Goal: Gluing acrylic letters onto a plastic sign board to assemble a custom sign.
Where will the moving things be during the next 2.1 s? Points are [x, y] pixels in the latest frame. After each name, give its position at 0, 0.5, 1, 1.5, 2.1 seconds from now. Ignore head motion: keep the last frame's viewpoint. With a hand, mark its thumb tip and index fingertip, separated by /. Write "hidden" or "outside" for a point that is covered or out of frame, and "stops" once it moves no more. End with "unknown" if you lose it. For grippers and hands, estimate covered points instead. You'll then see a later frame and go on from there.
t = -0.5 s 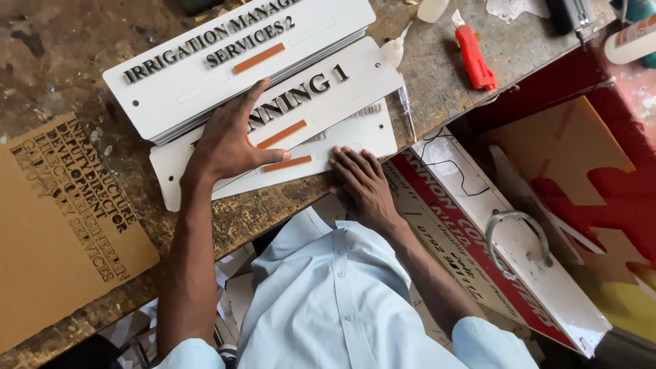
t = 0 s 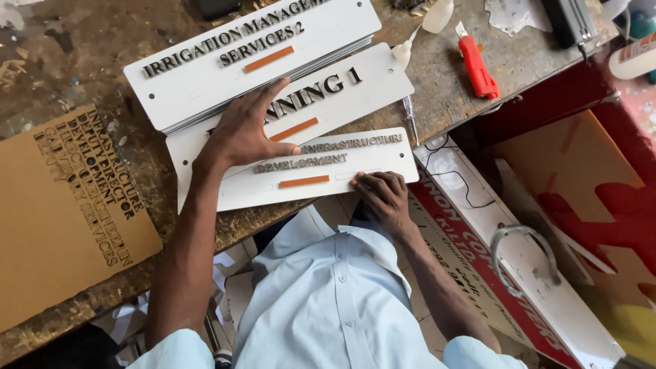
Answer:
white sign lettered DEPUTY DIRECTOR INFRASTRUCTURE DEVELOPMENT: [299, 170] [303, 182] [303, 193] [274, 157] [276, 133]
white sign lettered PLANNING 1: [289, 115] [277, 127] [278, 128] [266, 113] hidden
left hand: [299, 155]/[289, 78] [287, 164]/[281, 91] [292, 158]/[285, 102] [291, 203]/[279, 129] [290, 170]/[287, 106]
right hand: [361, 197]/[353, 186] [365, 198]/[354, 175] [376, 209]/[361, 183] [344, 176]/[333, 145] [346, 136]/[332, 116]

